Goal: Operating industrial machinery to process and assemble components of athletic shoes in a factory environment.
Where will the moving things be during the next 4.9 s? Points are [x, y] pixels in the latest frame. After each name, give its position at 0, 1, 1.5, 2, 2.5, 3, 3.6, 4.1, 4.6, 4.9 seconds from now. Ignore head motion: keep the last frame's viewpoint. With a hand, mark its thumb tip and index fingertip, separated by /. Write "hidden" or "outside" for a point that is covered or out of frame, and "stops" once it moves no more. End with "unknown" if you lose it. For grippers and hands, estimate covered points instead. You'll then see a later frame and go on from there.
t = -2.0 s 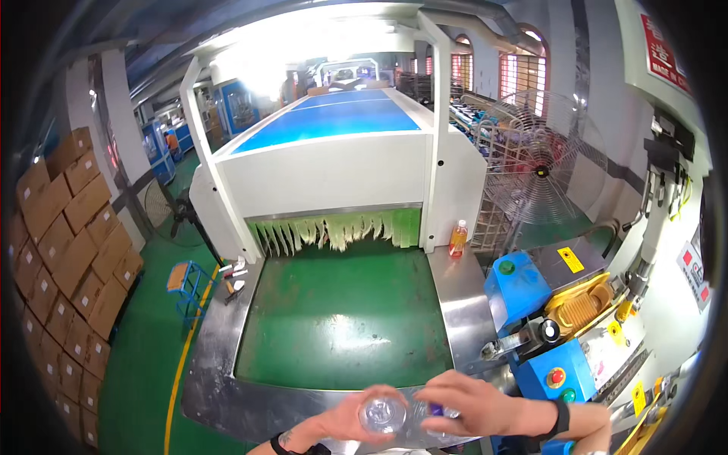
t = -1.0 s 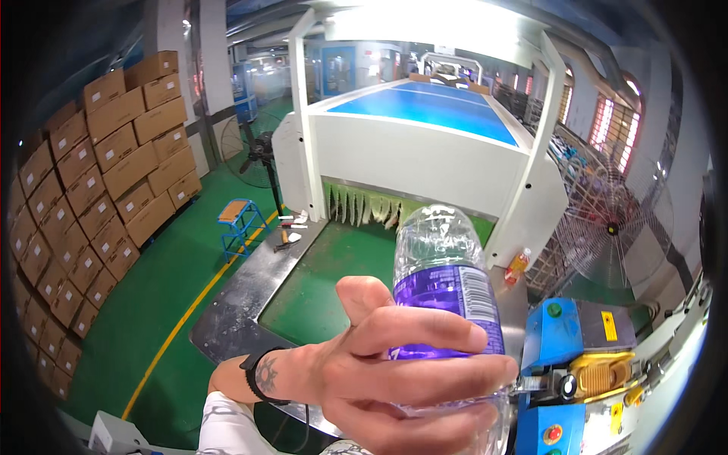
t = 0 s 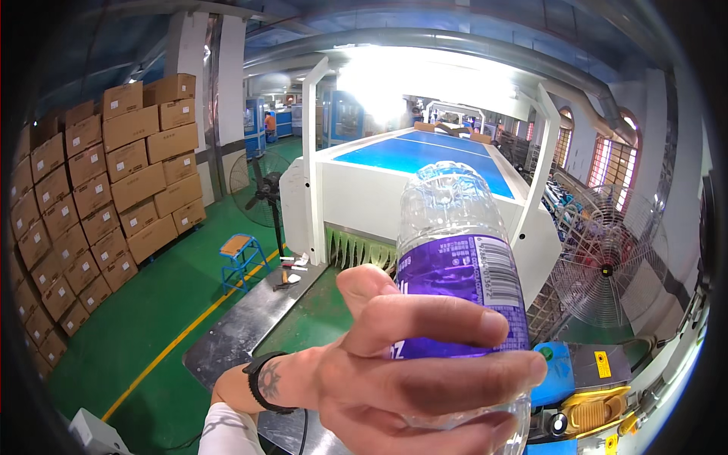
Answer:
clear water bottle with purple label: [461, 307] [477, 299] [476, 300] [483, 298] [493, 295] [491, 296] [501, 294] [506, 290] [501, 300] [476, 384]
left hand: [502, 391]/[488, 418] [502, 395]/[521, 403] [473, 359]/[485, 406] [488, 374]/[506, 420] [520, 380]/[544, 388] [501, 367]/[521, 413] [510, 393]/[527, 407] [527, 380]/[544, 397] [515, 384]/[527, 364] [497, 421]/[512, 378]
right hand: outside outside/[416, 453] outside/[414, 453] outside/[413, 451] outside/[412, 451] outside/[410, 449] [407, 454]/[409, 446] [410, 454]/[413, 446] outside/[426, 448] outside/[436, 448]

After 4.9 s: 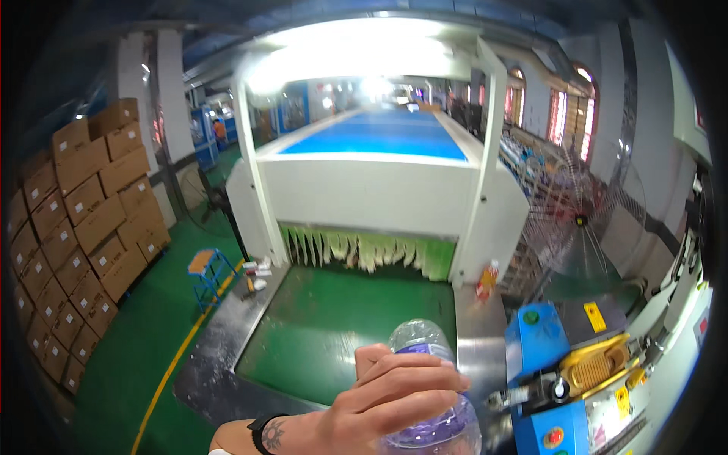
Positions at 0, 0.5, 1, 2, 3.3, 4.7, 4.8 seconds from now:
clear water bottle with purple label: [430, 398] [390, 452] outside [357, 452] [471, 290] [473, 272] [473, 272]
purple bottle cap: hidden [425, 438] [399, 451] hidden hidden [480, 251] [480, 251]
left hand: [468, 432]/[470, 396] outside/[396, 432] outside/[377, 448] outside/[376, 449] [351, 407]/[346, 401] stops
right hand: [429, 454]/[429, 440] [419, 453]/[420, 424] outside/[400, 443] outside/[399, 450] [476, 269]/[484, 275] [388, 303]/[386, 292] [381, 306]/[379, 295]

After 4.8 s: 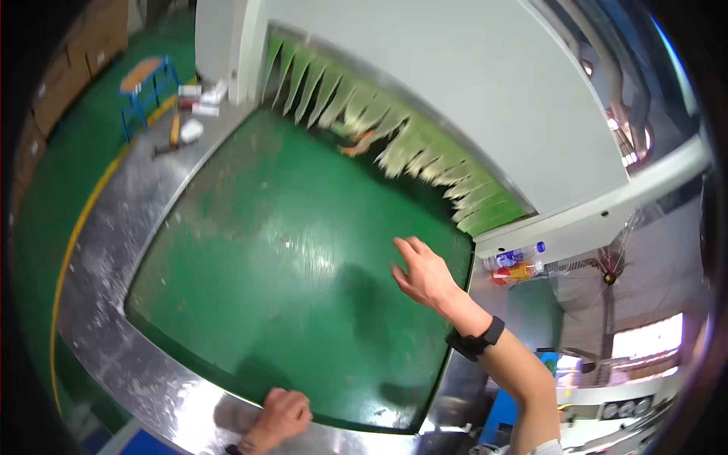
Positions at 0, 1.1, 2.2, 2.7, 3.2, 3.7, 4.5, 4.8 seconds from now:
black, green and orange athletic shoe: [356, 140] [355, 134] [304, 362] outside outside outside outside outside
left hand: [299, 404]/[298, 403] [210, 364]/[210, 361] [224, 361]/[223, 361] outside/[359, 451] outside outside outside outside
right hand: [400, 265]/[402, 242] [364, 133]/[383, 114] [318, 388]/[340, 366] outside unknown

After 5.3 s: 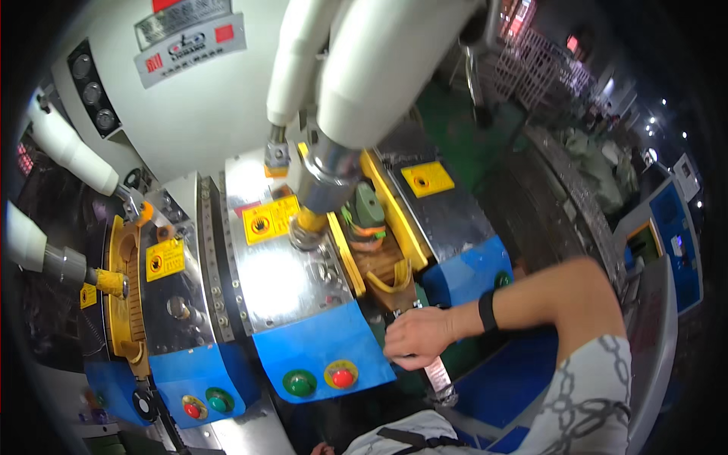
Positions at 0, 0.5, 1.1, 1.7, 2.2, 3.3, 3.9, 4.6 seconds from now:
sliding heel clamp with black knob: [406, 309] [406, 309] [403, 305] [401, 299] [398, 288] [409, 299] stops
white press arm with lever and red knob: [375, 80] [375, 80] [375, 80] [375, 80] [375, 80] [375, 80] [324, 55] [309, 40]
left hand: [331, 448]/[324, 442] [315, 442]/[312, 436] [305, 436]/[304, 431] [310, 422]/[307, 416] [313, 425]/[310, 418] [192, 203]/[196, 143] unknown
right hand: [399, 353]/[394, 347] [421, 363]/[405, 355] [419, 351]/[406, 340] [405, 329]/[398, 313] [407, 285]/[411, 283] [476, 129]/[484, 98] [414, 83]/[435, 118] [380, 68]/[383, 85]

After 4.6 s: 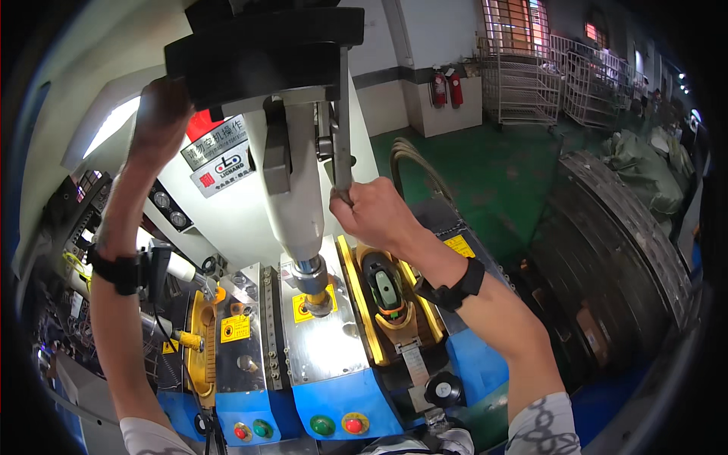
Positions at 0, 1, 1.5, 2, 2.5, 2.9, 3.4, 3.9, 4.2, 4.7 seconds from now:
white press arm with lever and red knob: [291, 182] [289, 182] [353, 159] stops
left hand: [190, 98]/[192, 86] [193, 87]/[190, 87] [255, 437]/[255, 435] outside outside outside outside outside outside outside
right hand: [337, 200]/[349, 208] [334, 197]/[346, 201] [315, 378]/[304, 345] [290, 426]/[286, 404] outside/[335, 448] [416, 449]/[418, 440] [450, 435]/[452, 430] [407, 448]/[412, 444] outside/[343, 454] outside/[310, 446]

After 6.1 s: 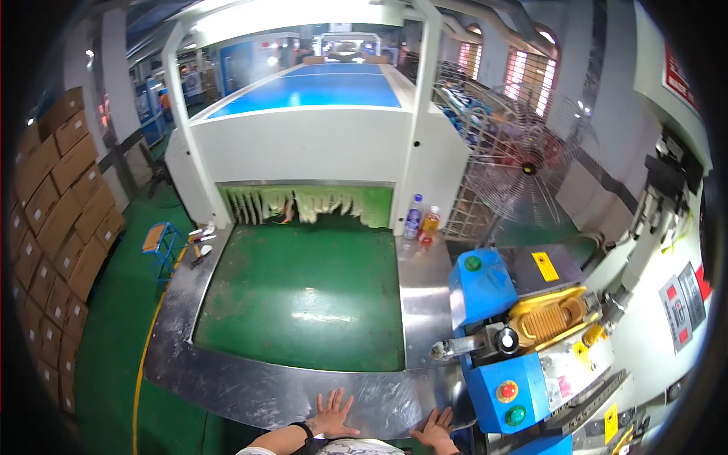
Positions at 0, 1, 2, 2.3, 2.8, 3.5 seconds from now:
right hand: [411, 432]/[439, 411] [397, 428]/[424, 404] stops

